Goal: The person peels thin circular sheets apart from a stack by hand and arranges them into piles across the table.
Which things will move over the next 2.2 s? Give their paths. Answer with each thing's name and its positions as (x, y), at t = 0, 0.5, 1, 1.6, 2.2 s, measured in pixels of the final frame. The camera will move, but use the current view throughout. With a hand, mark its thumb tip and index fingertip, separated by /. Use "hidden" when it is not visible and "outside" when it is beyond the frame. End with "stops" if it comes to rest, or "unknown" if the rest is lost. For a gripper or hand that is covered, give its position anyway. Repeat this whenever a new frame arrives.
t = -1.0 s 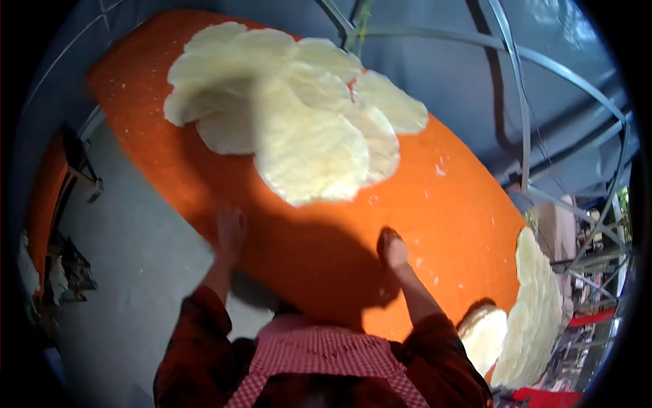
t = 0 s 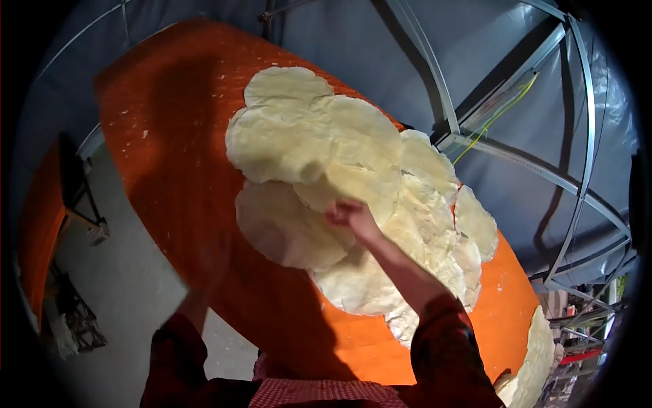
thin round pale dough sheets: (287, 90) (283, 94) (290, 142) (316, 109) (349, 138)
left hand: (234, 240)/(229, 234) (204, 204)/(195, 194) (206, 203)/(199, 194) stops
right hand: (337, 210)/(331, 209) (304, 110)/(306, 112) (327, 161)/(336, 166) (355, 98)/(356, 101) (389, 146)/(393, 150)

